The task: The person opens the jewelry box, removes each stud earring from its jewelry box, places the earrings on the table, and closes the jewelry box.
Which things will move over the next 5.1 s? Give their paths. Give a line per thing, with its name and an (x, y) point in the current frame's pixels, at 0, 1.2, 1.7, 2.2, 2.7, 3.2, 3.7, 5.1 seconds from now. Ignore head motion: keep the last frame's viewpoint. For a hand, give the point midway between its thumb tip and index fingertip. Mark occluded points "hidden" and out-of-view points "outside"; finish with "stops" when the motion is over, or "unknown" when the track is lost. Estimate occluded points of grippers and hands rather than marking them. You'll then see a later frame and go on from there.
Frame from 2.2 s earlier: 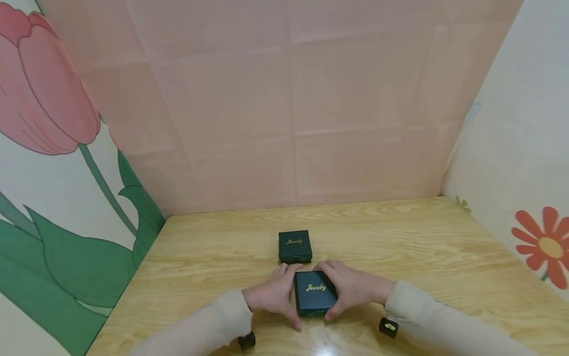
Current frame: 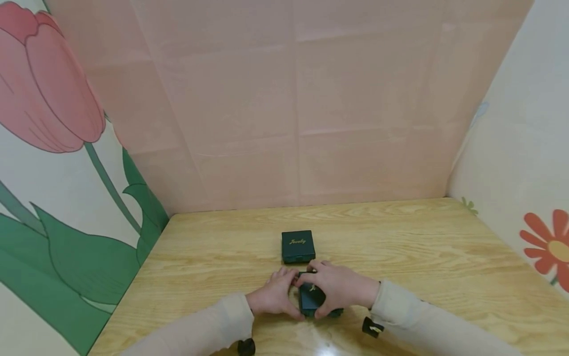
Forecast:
dark green jewelry box lid with gold lettering: (316, 293) (328, 246) (355, 233) (366, 246) stops
right hand: (315, 301) (325, 251) (356, 234) (367, 246) (367, 249) (361, 241) (342, 236) (331, 284)

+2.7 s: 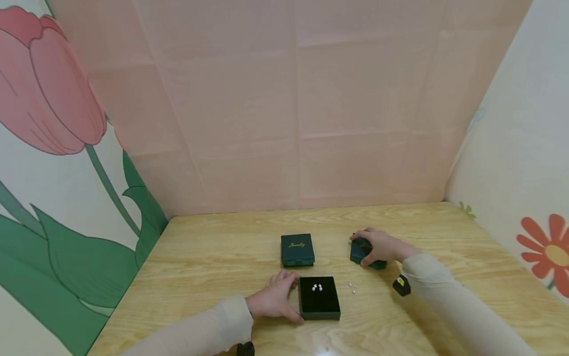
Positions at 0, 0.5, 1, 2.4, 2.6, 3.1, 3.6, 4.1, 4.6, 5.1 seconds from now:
right hand: (365, 252) (360, 244) (341, 239) (330, 287) stops

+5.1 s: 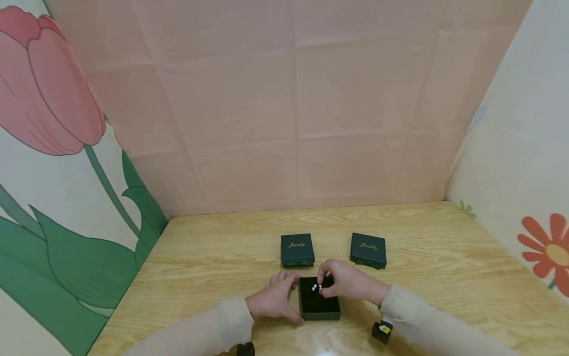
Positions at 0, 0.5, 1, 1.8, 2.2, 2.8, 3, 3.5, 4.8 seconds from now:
pearl stud earring: (320, 287) (321, 287) (321, 286) (327, 277) (347, 262) (354, 276) (355, 279) (355, 281) hidden
right hand: (331, 289) (331, 289) (331, 288) (338, 279) (357, 265) (365, 279) (365, 281) (366, 282) (357, 278)

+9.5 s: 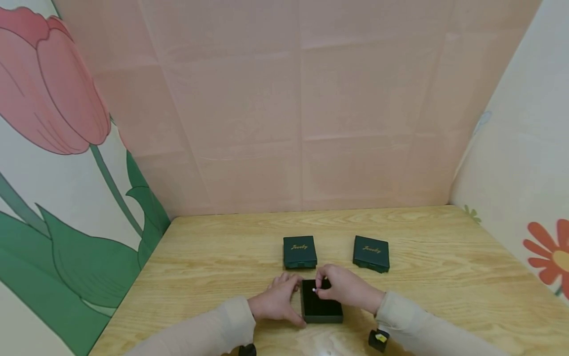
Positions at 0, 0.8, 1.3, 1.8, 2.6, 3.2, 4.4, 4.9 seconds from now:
pearl stud earring: (315, 290) (315, 289) (315, 290) (315, 290) (317, 287) (346, 268) (354, 287) (354, 287)
right hand: (328, 292) (325, 290) (326, 291) (325, 290) (328, 289) (357, 267) (369, 283) (367, 285)

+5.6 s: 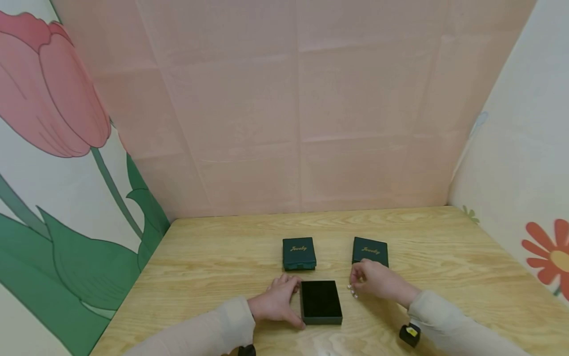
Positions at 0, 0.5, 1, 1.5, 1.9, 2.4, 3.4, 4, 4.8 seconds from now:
dark green jewelry box lid with gold lettering: (371, 251) (371, 251) (371, 251) (371, 251) (371, 251) (367, 254) (337, 255) (320, 290) (319, 298)
right hand: (364, 287) (365, 286) (364, 284) (361, 249) (370, 242) (376, 253) (339, 258) (322, 296) (321, 302)

